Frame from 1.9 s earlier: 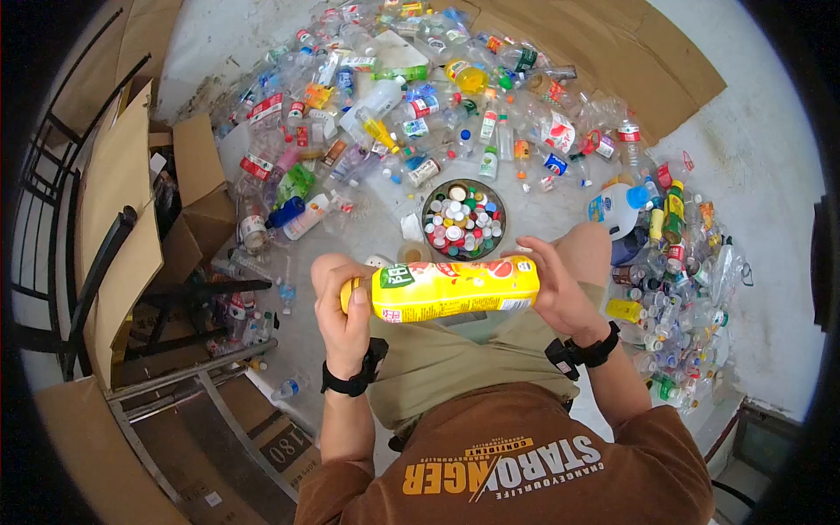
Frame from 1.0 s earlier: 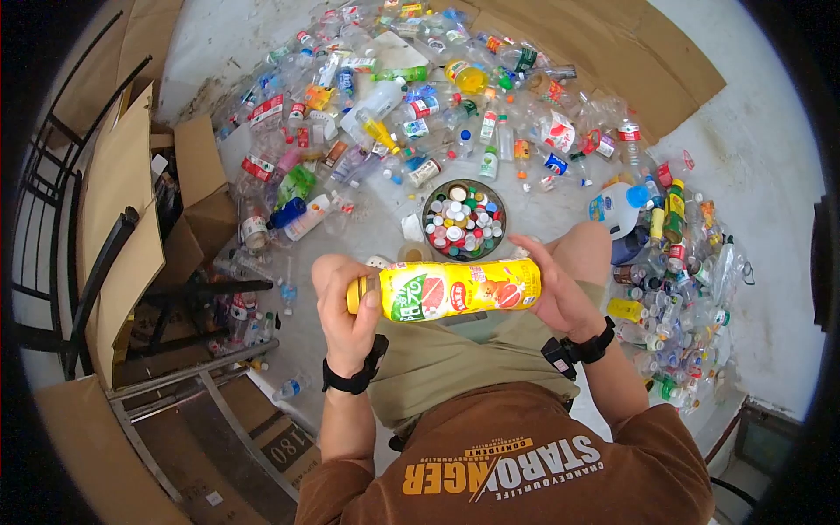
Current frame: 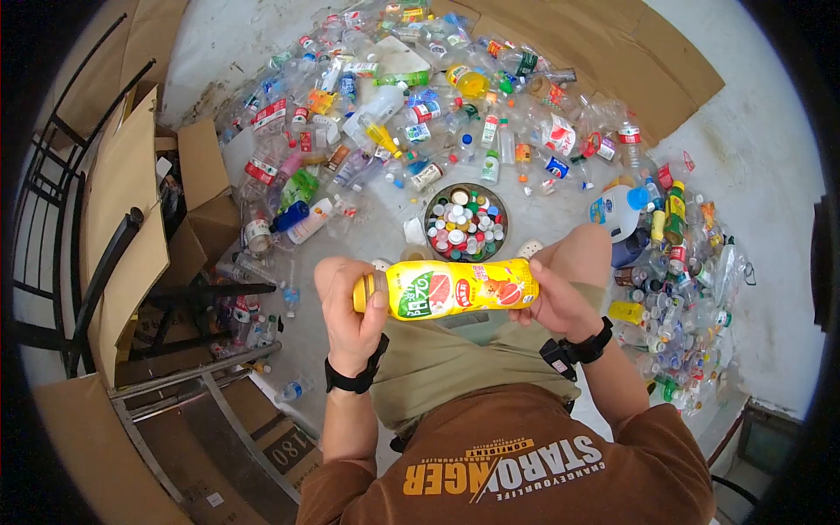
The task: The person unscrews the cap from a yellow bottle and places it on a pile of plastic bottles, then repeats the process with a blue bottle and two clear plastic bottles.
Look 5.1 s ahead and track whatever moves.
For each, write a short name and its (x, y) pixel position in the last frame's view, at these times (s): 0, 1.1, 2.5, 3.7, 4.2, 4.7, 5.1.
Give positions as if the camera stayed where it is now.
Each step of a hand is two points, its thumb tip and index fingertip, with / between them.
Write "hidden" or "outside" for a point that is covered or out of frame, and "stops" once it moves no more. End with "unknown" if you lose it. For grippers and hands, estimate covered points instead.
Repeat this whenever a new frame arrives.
yellow-labelled plastic bottle: (457, 289) (455, 285) (454, 294) (478, 303) (527, 255) (574, 251) (526, 268)
yellow bottle cap: (360, 294) (354, 291) (415, 293) (373, 289) (377, 278) (445, 233) (452, 223)
left hand: (380, 290)/(370, 273) (375, 286)/(365, 270) (431, 291)/(417, 270) (364, 286)/(388, 279) (347, 262)/(389, 257) (434, 223)/(448, 230) (498, 316)/(496, 263)
right hand: (540, 284)/(505, 269) (537, 280)/(509, 247) (470, 326)/(459, 269) (469, 310)/(480, 260) (536, 270)/(531, 224) (570, 272)/(582, 226) (512, 299)/(515, 246)

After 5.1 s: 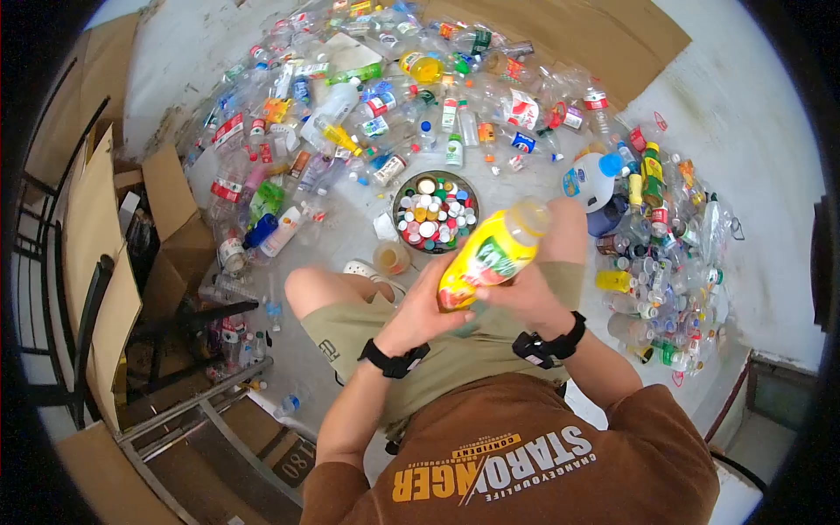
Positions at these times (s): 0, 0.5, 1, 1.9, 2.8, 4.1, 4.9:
yellow-labelled plastic bottle: (491, 259) (472, 276) (658, 243) (610, 261) (684, 191) (667, 167) (667, 167)
left hand: (468, 311)/(459, 256) (451, 313)/(446, 267) (399, 283)/(388, 253) (410, 275)/(402, 251) (427, 259)/(415, 235) (352, 291)/(340, 269) (308, 308)/(304, 303)
right hand: (477, 294)/(475, 237) (529, 279)/(526, 231) (685, 272)/(696, 261) (606, 258)/(620, 253) (686, 210)/(683, 214) (620, 191)/(607, 183) (500, 185)/(488, 186)

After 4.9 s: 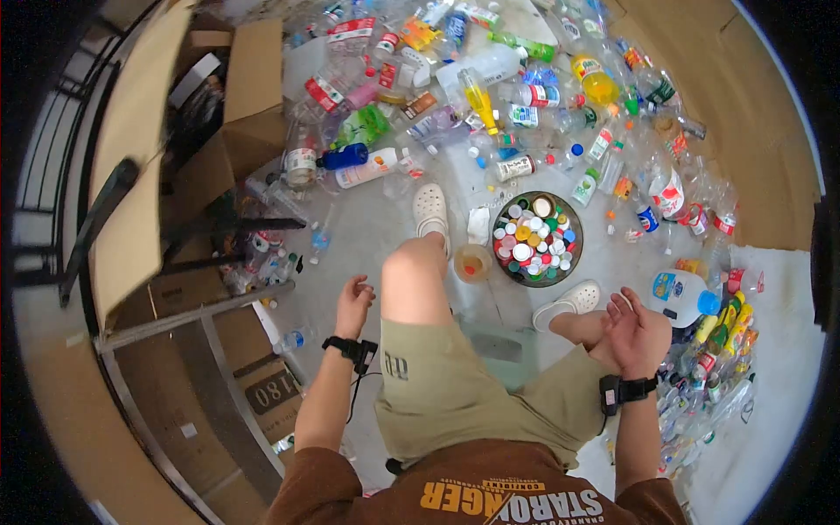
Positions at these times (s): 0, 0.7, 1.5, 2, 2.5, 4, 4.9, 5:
dark blue bottle: (346, 156) (347, 162) (482, 393) (543, 478) (541, 420) (487, 437) (521, 416) (522, 417)
black bottle cap: (322, 163) (323, 158) (550, 361) (532, 515) (453, 473) (431, 417) (430, 415) (431, 430)
left hand: (368, 288)/(365, 277) (352, 148)/(352, 157) (447, 460)/(440, 362) (534, 516)/(551, 469) (456, 471)/(451, 419) (438, 372)/(447, 364) (446, 382)/(442, 368) (456, 401)/(448, 380)
right hand: (639, 300)/(625, 289) (614, 252)/(605, 250) (560, 453)/(567, 374) (525, 493)/(555, 432) (617, 419)/(585, 377) (526, 507)/(516, 432) (530, 443)/(593, 416) (533, 440)/(594, 416)

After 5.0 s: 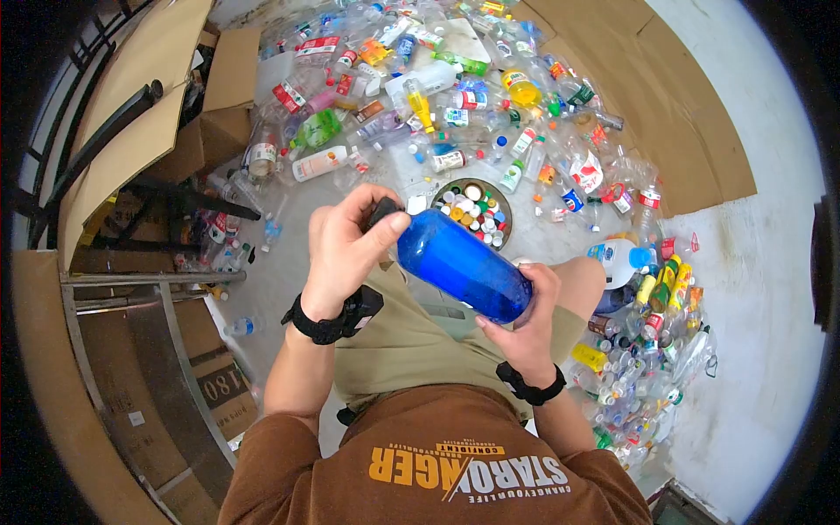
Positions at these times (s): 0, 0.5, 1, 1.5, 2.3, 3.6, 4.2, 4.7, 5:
dark blue bottle: (462, 266) (470, 274) (465, 273) (497, 320) (523, 352) (440, 250) (432, 240) stops
black bottle cap: (383, 215) (393, 235) (401, 238) (374, 222) (375, 227) (280, 251) (262, 260) (258, 268) (263, 269)
left hand: (402, 213)/(394, 214) (418, 246)/(407, 220) (430, 252)/(416, 217) (378, 227)/(394, 220) (380, 229)/(395, 227) (279, 250)/(296, 249) (261, 257)/(278, 257) (257, 267)/(275, 263) (264, 268)/(280, 265)
right hand: (480, 319)/(527, 266) (547, 287)/(496, 279) (527, 292)/(487, 276) (564, 316)/(511, 261) (570, 328)/(509, 265) (455, 262)/(469, 250) (433, 254)/(458, 232) stops

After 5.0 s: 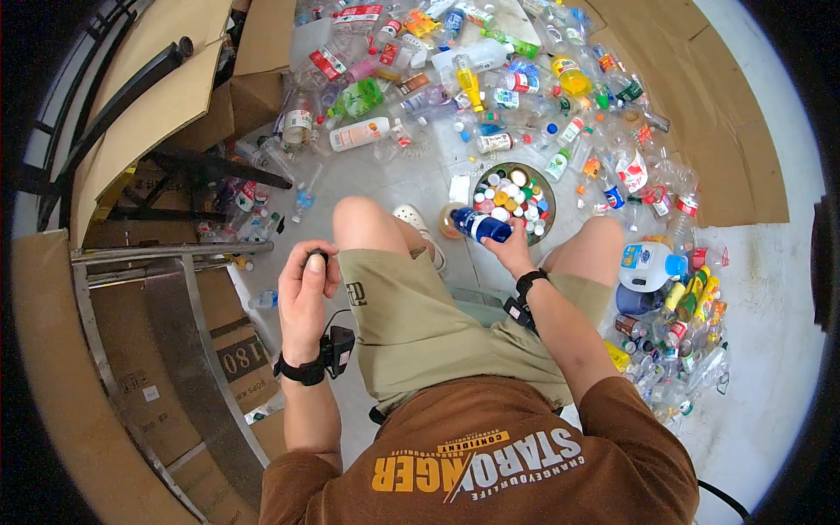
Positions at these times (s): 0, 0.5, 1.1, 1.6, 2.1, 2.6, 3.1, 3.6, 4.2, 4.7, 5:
dark blue bottle: (482, 226) (476, 221) (613, 268) (643, 301) (558, 279) (592, 302) (590, 312) (670, 331) (655, 409) (662, 396) (665, 367)
black bottle cap: (316, 259) (332, 258) (456, 236) (555, 215) hidden hidden hidden hidden hidden hidden hidden
left hand: (316, 256)/(333, 252) (335, 256)/(353, 252) (449, 227)/(468, 224) (537, 230)/(539, 236) (565, 327)/(567, 276) (543, 320)/(555, 272) (534, 319)/(565, 275) (528, 280)/(535, 240) (504, 268)/(504, 237) (525, 274)/(523, 246) (535, 279)/(534, 252)
right hand: (484, 242)/(510, 223) (493, 233)/(509, 220) (638, 322)/(611, 280) (651, 354)/(635, 317) (585, 325)/(557, 292) (610, 319)/(631, 288) (613, 335)/(626, 310) (658, 356)/(668, 349) (655, 423)/(650, 425) (658, 405)/(654, 408) (656, 380)/(653, 386)

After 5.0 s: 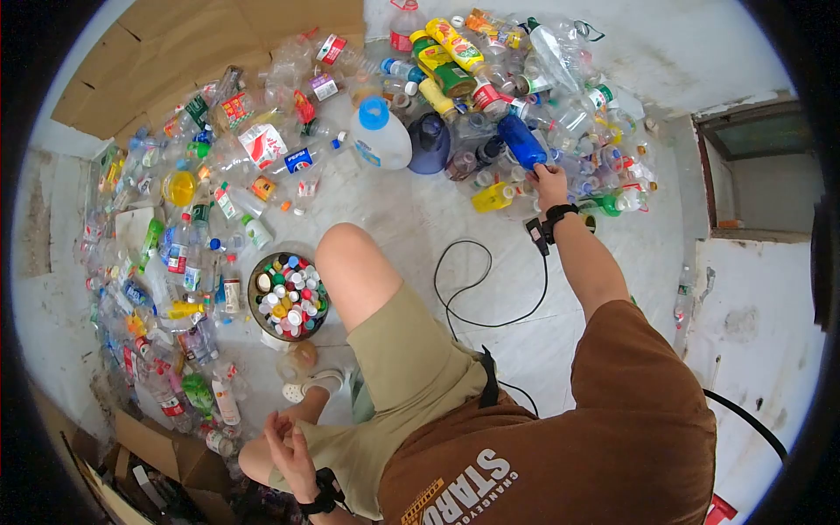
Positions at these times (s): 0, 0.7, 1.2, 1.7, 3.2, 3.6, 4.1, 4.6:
dark blue bottle: (522, 142) (511, 151) stops
left hand: (295, 430)/(276, 415) (304, 427)/(285, 410) (303, 426)/(288, 410) (303, 428)/(285, 411) (371, 468)/(370, 460) (385, 470)/(383, 465) outside outside
right hand: (535, 164)/(543, 166) (517, 178)/(531, 174) (506, 180)/(523, 178) (503, 177)/(523, 173) (296, 342)/(295, 341) (494, 373)/(462, 376) unknown

